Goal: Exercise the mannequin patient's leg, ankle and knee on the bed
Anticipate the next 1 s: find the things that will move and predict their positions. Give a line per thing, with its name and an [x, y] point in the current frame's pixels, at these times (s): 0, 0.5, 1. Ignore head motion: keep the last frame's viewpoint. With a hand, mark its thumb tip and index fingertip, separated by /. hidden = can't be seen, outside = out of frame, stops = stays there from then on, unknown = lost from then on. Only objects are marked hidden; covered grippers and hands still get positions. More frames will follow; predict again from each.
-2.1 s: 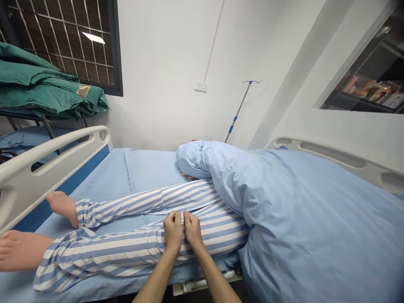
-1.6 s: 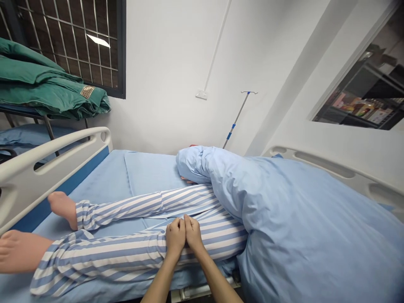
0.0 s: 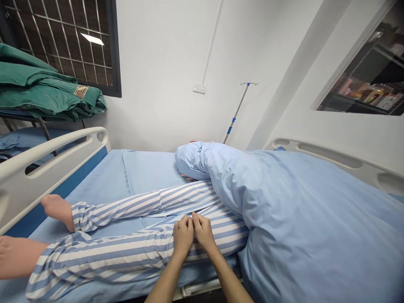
left hand: [189, 218]/[192, 226] [179, 228]/[177, 241] [113, 232]/[112, 238]
right hand: [193, 215]/[194, 226] [194, 216]/[196, 228] [183, 224]/[187, 232]

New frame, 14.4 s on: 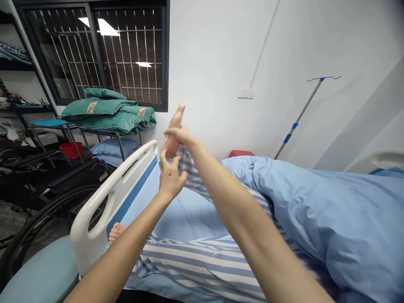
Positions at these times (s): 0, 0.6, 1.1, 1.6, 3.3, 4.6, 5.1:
mannequin leg in striped pajamas: [216, 190] [204, 209] [203, 209] [203, 211] [213, 214] stops
mannequin leg in striped pajamas: [218, 265] [218, 265] [218, 265] [218, 265] [215, 263] [234, 233] [216, 257]
left hand: [183, 171]/[183, 158] [152, 216]/[154, 208] [139, 214]/[140, 214] [136, 218]/[137, 215] unknown
right hand: [166, 130]/[167, 134] [137, 198]/[142, 189] [136, 199]/[140, 191] [133, 206]/[138, 197] [136, 258]/[141, 238] unknown

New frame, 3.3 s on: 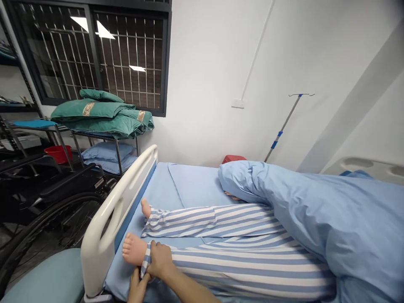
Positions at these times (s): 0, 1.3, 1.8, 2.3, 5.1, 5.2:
mannequin leg in striped pajamas: [224, 268] [251, 235] [226, 261] [224, 254] [262, 239] [248, 242]

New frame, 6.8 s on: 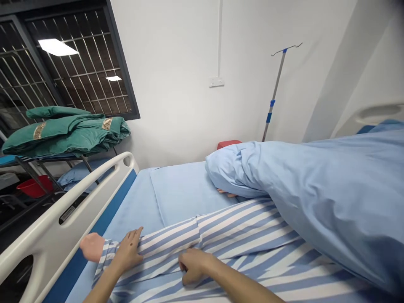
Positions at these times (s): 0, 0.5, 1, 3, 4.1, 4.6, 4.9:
mannequin leg in striped pajamas: [198, 234] [199, 233] [202, 221] [206, 215] [204, 215] [202, 222] [214, 196]
left hand: [135, 255]/[142, 229] [132, 258]/[139, 241] [124, 240]/[131, 223] [127, 239]/[131, 223] [130, 240]/[133, 227] [125, 239]/[129, 226] [153, 231]/[150, 221]
right hand: [185, 284]/[182, 274] [184, 283]/[181, 274] [174, 253]/[172, 247] [180, 235]/[178, 232] [183, 234]/[180, 231] [180, 238]/[176, 235] [194, 215]/[192, 212]

